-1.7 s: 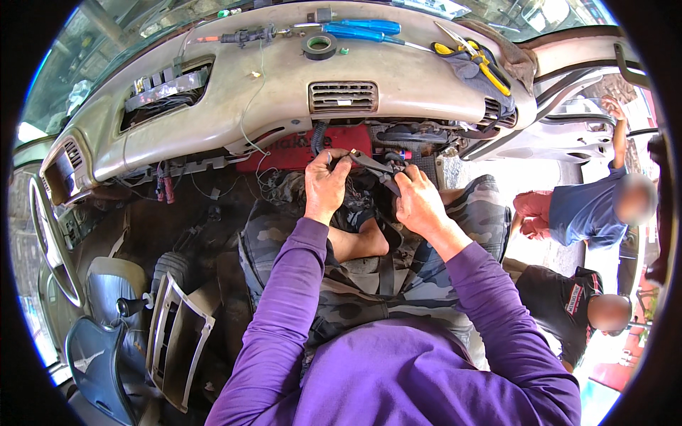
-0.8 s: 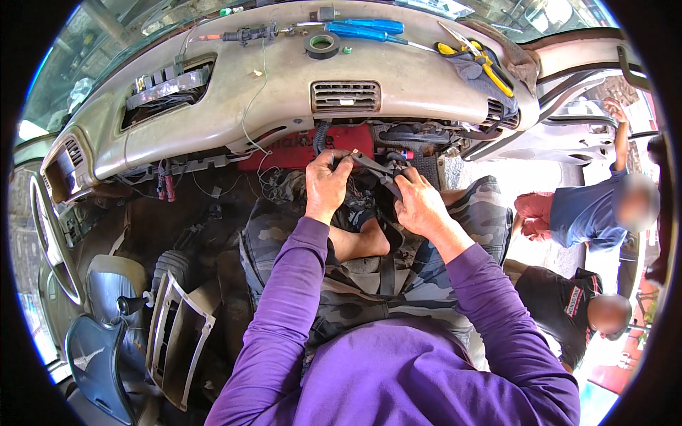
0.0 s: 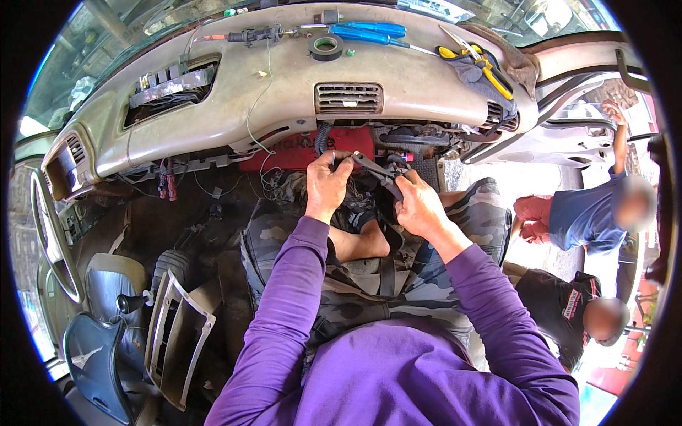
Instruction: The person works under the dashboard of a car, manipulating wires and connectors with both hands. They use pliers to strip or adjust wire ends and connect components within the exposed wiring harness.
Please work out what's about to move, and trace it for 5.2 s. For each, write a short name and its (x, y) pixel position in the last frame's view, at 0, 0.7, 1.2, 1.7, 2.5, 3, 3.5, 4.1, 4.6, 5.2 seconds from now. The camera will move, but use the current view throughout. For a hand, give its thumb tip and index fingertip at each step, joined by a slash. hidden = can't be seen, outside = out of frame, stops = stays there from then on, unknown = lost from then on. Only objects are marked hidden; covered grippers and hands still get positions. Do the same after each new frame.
dark-handled crimping pliers: (386, 177) (407, 140) (416, 57) stops
wiring harness lead: (342, 154) (334, 146) (346, 152) (361, 165) (369, 166) (364, 169) (361, 168) (362, 166) (354, 167) (348, 163)
small brass wire terminal: (261, 73) (261, 73) (261, 73) (267, 76) (380, 163) (375, 164) (374, 165) (374, 166) (367, 166) (360, 162)
left hand: (348, 161)/(351, 157) (338, 146)/(344, 149) (353, 153)/(359, 152) (370, 170)/(370, 167) (367, 175)/(376, 168) (364, 176)/(365, 172) (366, 173)/(366, 173) (365, 172)/(369, 171) (357, 172)/(360, 169) (352, 168)/(359, 166)
right hand: (402, 203)/(398, 186) (416, 162)/(425, 153) (420, 76)/(429, 64) (277, 73)/(283, 69) (386, 162)/(382, 158) (382, 164)/(379, 160) (379, 166)/(375, 161) (377, 167)/(374, 163) (401, 147)/(401, 135) (424, 70)/(430, 56)

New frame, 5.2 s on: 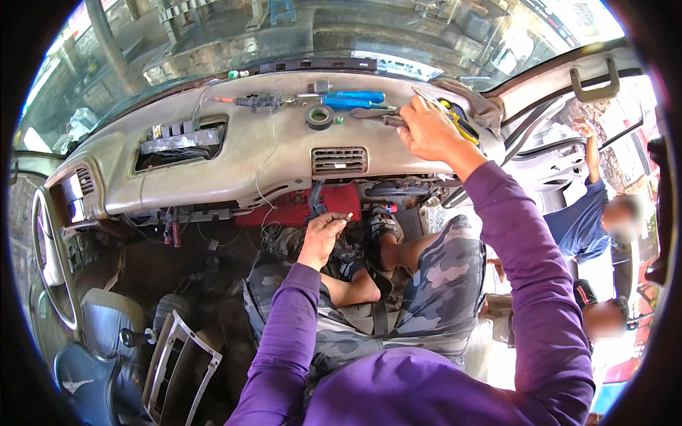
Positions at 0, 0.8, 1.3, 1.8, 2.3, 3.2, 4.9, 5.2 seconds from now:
dark-handled crimping pliers: (392, 117) (379, 225) (378, 221) (378, 226) (377, 226) (375, 230) stops
right hand: (401, 130)/(405, 116) (384, 242)/(388, 227) (386, 240)/(386, 221) (386, 245)/(390, 231) (381, 246)/(387, 234) (381, 247)/(386, 238) (377, 251)/(386, 248) (376, 250)/(382, 246)

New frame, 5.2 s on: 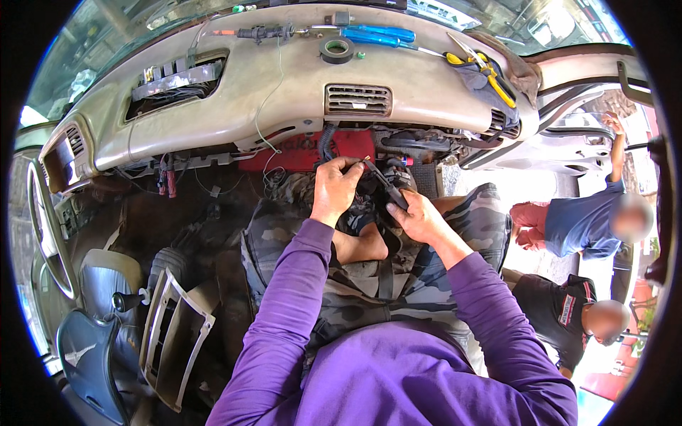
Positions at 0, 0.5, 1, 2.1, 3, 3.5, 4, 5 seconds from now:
right hand: (390, 206)/(396, 202) (388, 208)/(395, 201) (390, 205)/(396, 201) (392, 205)/(400, 195) (391, 205)/(399, 199) (392, 207)/(398, 199) (399, 205)/(398, 184) (395, 205)/(397, 185)

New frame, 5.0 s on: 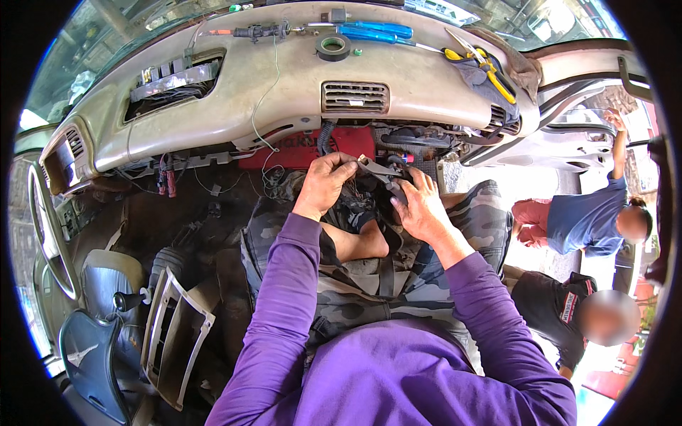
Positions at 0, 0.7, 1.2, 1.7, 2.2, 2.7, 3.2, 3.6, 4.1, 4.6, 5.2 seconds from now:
right hand: (395, 202)/(397, 182) (395, 200)/(400, 181) (398, 200)/(402, 182) (400, 202)/(402, 186) (404, 204)/(404, 188) (407, 204)/(405, 186) (408, 205)/(405, 191) (399, 215)/(396, 187) (396, 218)/(394, 201) (401, 211)/(399, 194) (400, 209)/(397, 191)

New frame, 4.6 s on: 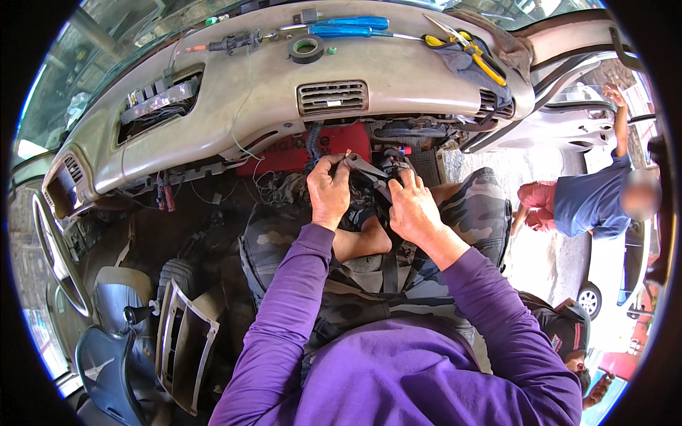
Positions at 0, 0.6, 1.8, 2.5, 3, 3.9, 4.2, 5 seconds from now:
dark-handled crimping pliers: (379, 179) (379, 179) (381, 177) (379, 180) (381, 179) (406, 50) (394, 47) (397, 52)
small brass wire terminal: (348, 152) (350, 152) (350, 153) (351, 153) (353, 152) (342, 137) (354, 138) hidden
left hand: (348, 159)/(347, 157) (349, 159)/(349, 156) (348, 159)/(351, 156) (346, 161)/(348, 155) (347, 161)/(348, 156) (335, 155)/(335, 147) (341, 151)/(347, 151) (356, 167)/(357, 161)
right hand: (397, 206)/(394, 190) (397, 205)/(392, 186) (399, 205)/(396, 191) (394, 207)/(394, 193) (398, 205)/(394, 194) (409, 72)/(416, 55) (385, 47)/(391, 33) (368, 13)/(364, 3)

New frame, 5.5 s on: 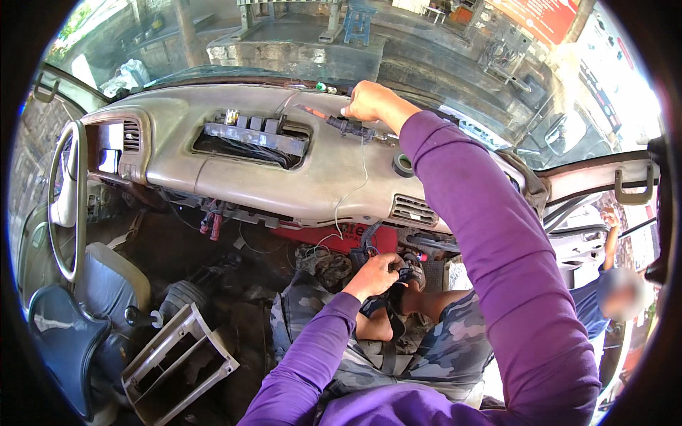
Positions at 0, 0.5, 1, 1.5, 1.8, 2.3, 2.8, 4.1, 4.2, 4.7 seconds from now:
wiring harness lead: (394, 265) (393, 261) (395, 259) (388, 260) (381, 256) (389, 258) (382, 258) (389, 259) stops
black plastic relay socket: (353, 92) (385, 84) (421, 259) (422, 255) (422, 255) (419, 255) (421, 263) (416, 255) (414, 256) (409, 258)
left hand: (393, 274)/(398, 266) (398, 273)/(398, 266) (401, 265)/(398, 262) (393, 265)/(392, 256) (387, 263)/(384, 256) (395, 267)/(395, 255) (386, 262)/(384, 255) (396, 263)/(394, 259) (395, 263)/(392, 261) (394, 261)/(389, 251)
right hand: (345, 114)/(356, 110) (382, 91)/(378, 74) (414, 268)/(418, 242) (406, 260)/(406, 252) (407, 260)/(408, 249) (405, 263)/(409, 249) (409, 268)/(411, 256) (407, 261)/(407, 247) (406, 260)/(404, 249) (412, 253)/(404, 254)

